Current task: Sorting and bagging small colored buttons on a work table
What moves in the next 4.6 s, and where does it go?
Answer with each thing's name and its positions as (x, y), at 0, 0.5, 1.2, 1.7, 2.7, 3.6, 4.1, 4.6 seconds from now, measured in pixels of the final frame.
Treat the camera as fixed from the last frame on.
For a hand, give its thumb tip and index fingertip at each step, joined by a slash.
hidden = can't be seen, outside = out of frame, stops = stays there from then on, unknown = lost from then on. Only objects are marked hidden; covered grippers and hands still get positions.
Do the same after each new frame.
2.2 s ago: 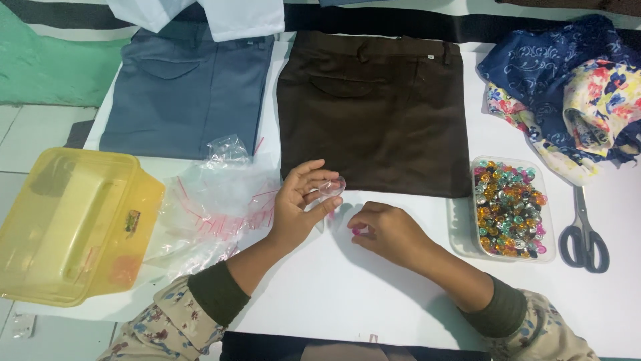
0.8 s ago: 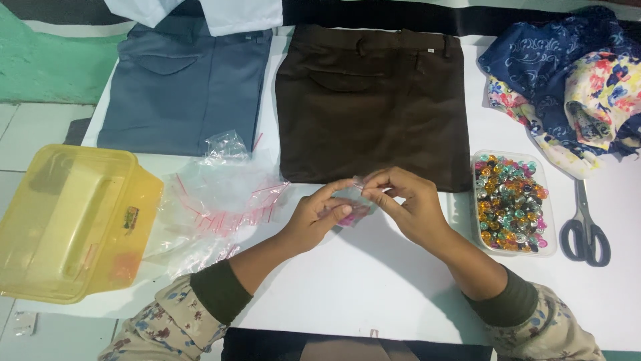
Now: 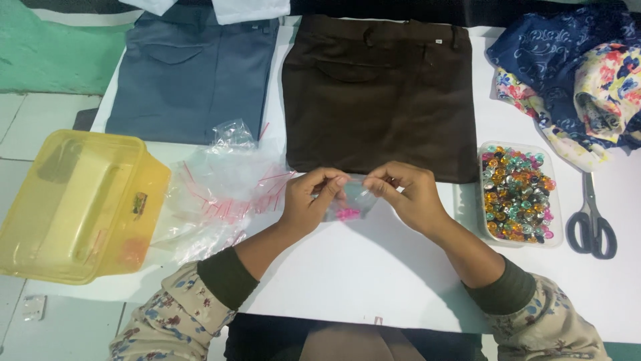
small clear zip bag: (353, 199) (332, 193) (83, 232) (96, 260) (113, 261) hidden hidden hidden
bunch of pink buttons: (348, 214) (335, 207) (84, 248) (101, 264) (113, 262) hidden hidden hidden
left hand: (342, 177)/(348, 179) (328, 172)/(327, 163) (104, 250)/(37, 223) (30, 259)/(28, 249) (84, 243)/(78, 248) (420, 216)/(424, 204) (507, 195)/(520, 191) (502, 180)/(522, 165)
right hand: (364, 182)/(364, 183) (338, 180)/(334, 181) (99, 208)/(107, 208) (85, 248)/(90, 249) (81, 218)/(86, 215) (438, 179)/(437, 163) (553, 187)/(553, 178) (550, 185)/(546, 168)

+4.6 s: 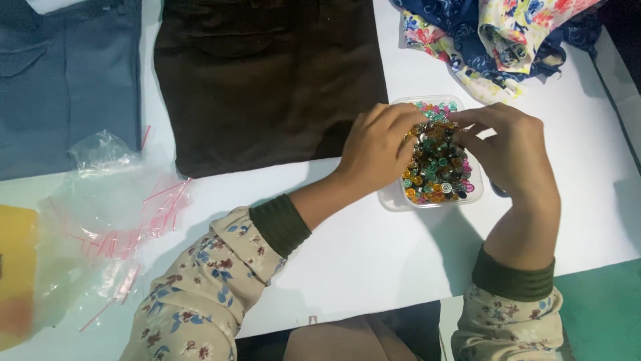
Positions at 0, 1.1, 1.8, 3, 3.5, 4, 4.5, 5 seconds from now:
orange button: hidden hidden hidden hidden (341, 158) (282, 182) stops
orange button: hidden hidden hidden hidden (361, 153) (291, 182) stops
left hand: (409, 139)/(424, 119) (418, 147)/(424, 133) (428, 147)/(428, 133) (420, 135)/(418, 132) (340, 163)/(335, 158) (279, 188)/(275, 186) (277, 188)/(276, 179) (294, 192)/(296, 176)
right hand: (457, 135)/(451, 117) (454, 129)/(440, 119) (458, 143)/(438, 129) (434, 144)/(429, 128) (360, 153)/(358, 147) (292, 186)/(288, 179) (293, 184)/(285, 176) (318, 193)/(309, 185)

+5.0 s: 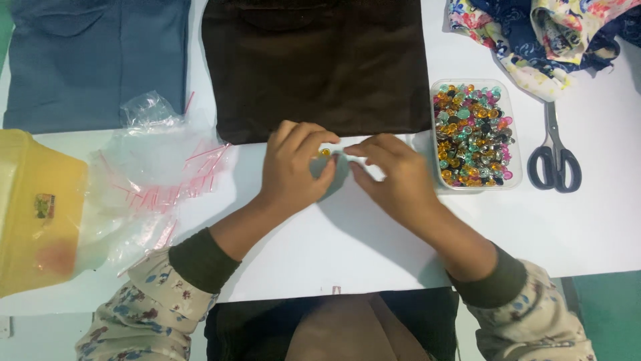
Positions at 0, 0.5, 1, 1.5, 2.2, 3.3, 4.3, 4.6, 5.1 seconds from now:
left hand: (330, 161)/(336, 143) (436, 155)/(441, 148) (445, 158)/(444, 156) (445, 148)/(444, 156) (450, 154)/(454, 151) (311, 168)/(309, 162) (315, 167)/(311, 157) (340, 171)/(338, 165) (431, 150)/(439, 134)
right hand: (355, 162)/(349, 152) (465, 168)/(459, 148) (462, 164)/(457, 148) (468, 154)/(468, 141) (477, 153)/(467, 140) (334, 166)/(335, 156) (333, 162)/(329, 153) (346, 162)/(346, 150) (459, 144)/(454, 132)

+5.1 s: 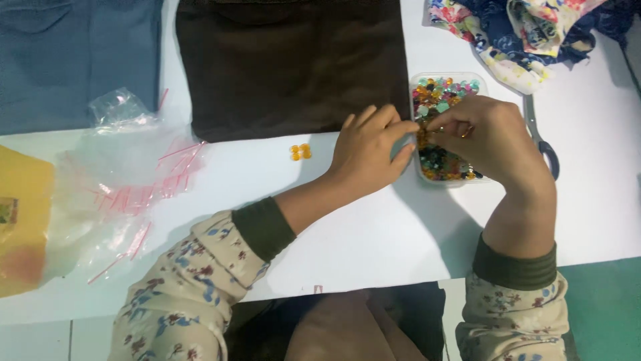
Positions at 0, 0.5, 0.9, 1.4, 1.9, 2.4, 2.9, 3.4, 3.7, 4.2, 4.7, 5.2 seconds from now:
orange button: hidden hidden hidden hidden (328, 158) (296, 168) (298, 163) stops
orange button: hidden hidden hidden hidden (345, 161) (311, 167) (309, 162) stops
left hand: (409, 144)/(415, 128) (413, 138)/(417, 125) (416, 139)/(415, 130) (414, 133)/(414, 126) (323, 159)/(318, 158) (288, 172)/(288, 167) (291, 170)/(292, 162) (313, 171)/(316, 167) (374, 182)/(385, 172) (435, 174)/(431, 168) (432, 167)/(428, 175) (440, 162)/(432, 161)
right hand: (435, 138)/(430, 125) (433, 142)/(427, 131) (435, 142)/(430, 131) (438, 133)/(431, 122) (348, 165)/(346, 155) (314, 169)/(317, 164) (319, 166)/(319, 164) (332, 168)/(331, 164) (392, 157)/(393, 147) (456, 168)/(457, 154) (460, 168)/(458, 157) (464, 160)/(460, 151)

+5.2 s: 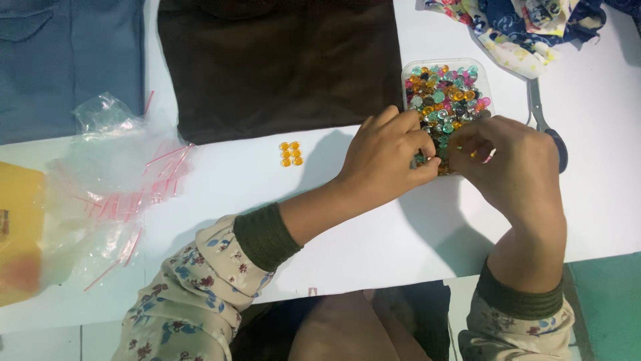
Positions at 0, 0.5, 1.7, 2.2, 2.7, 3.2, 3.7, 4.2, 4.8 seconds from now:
orange button: hidden (310, 165) (293, 174) stops
orange button: hidden (332, 164) (303, 170) stops
small clear zip bag: hidden hidden hidden hidden hidden (154, 182) (134, 168) (199, 108) (225, 143)
left hand: (434, 158)/(425, 156) (302, 165)/(295, 167) (276, 185)/(271, 178) (118, 168)/(102, 164) (145, 194)/(129, 156) (159, 193)/(142, 162) (121, 171)/(125, 173) (210, 110)/(209, 106) (234, 118)/(221, 137)
right hand: (460, 154)/(456, 145) (333, 166)/(325, 159) (300, 174)/(296, 168) (194, 227)/(187, 222) (165, 169)/(153, 159) (152, 169)/(159, 177) (154, 160)/(127, 147) (215, 97)/(193, 82) (221, 134)/(207, 119)

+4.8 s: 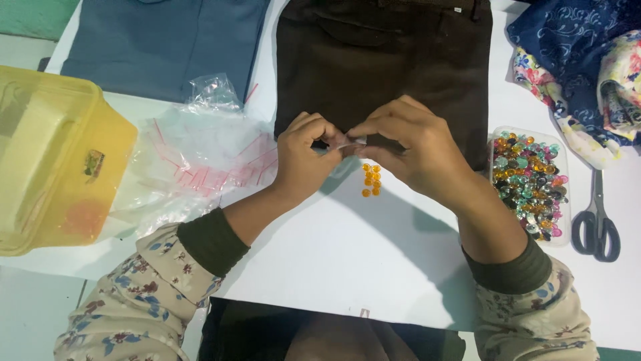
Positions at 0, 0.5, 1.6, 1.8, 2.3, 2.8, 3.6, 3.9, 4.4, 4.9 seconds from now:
orange button: (367, 167) (367, 167) (367, 167) (367, 167) (367, 167) (367, 167) (363, 151) (360, 143) hidden hidden
small clear zip bag: (348, 156) (346, 176) (350, 187) (349, 181) (349, 178) (345, 166) stops
left hand: (354, 135)/(337, 149) (357, 154)/(344, 158) (349, 176)/(371, 150) (351, 171)/(370, 141) (356, 180)/(364, 145) (356, 181)/(358, 144) (356, 174)/(354, 140) stops
right hand: (357, 149)/(353, 134) (347, 162)/(352, 157) (350, 173)/(339, 156) (353, 167)/(355, 162) (357, 167)/(344, 158) (375, 157)/(377, 152) (376, 145)/(374, 134) (359, 149)/(357, 136) (388, 161)/(383, 160) (384, 169)/(379, 161)

